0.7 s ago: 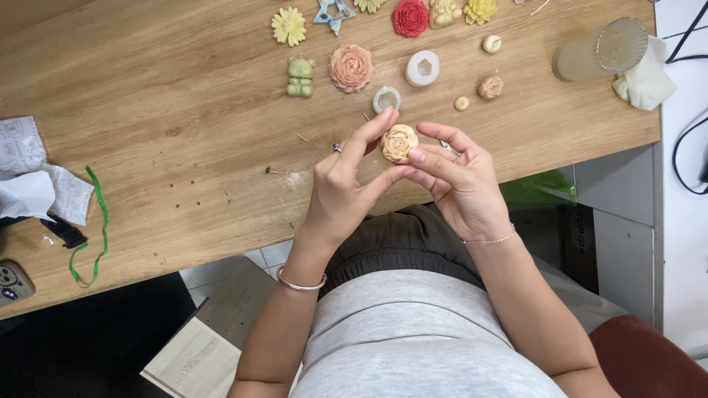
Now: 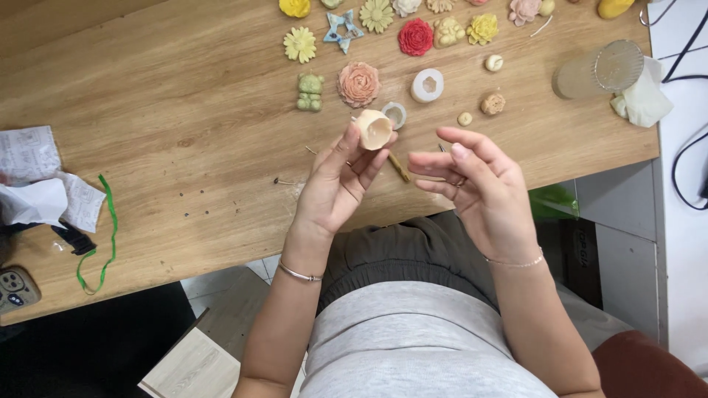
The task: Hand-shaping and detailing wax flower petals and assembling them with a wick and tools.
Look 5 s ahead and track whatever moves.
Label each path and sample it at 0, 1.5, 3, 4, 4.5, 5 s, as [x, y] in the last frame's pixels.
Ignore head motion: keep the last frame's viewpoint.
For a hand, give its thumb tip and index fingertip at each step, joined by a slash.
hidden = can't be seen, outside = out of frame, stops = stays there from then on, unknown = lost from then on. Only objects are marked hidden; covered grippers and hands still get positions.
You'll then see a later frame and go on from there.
cream wax rose: [373, 128] [472, 159] [512, 87] [512, 87] [518, 72] [503, 64]
thin wick with dark metal tab: [284, 182] [284, 182] [284, 182] [304, 146] [310, 165] [315, 184]
short white wick: [542, 27] [542, 27] [542, 27] [542, 27] [542, 27] [457, 92]
left hand: [353, 131]/[372, 118] [498, 179]/[516, 112] [313, 202]/[286, 184] [305, 156]/[294, 147] [310, 146]/[301, 137] [323, 183]/[317, 175]
right hand: [459, 156]/[441, 134] [492, 171]/[498, 141] [511, 134]/[518, 135] [449, 185]/[459, 178] [515, 79]/[522, 74] outside

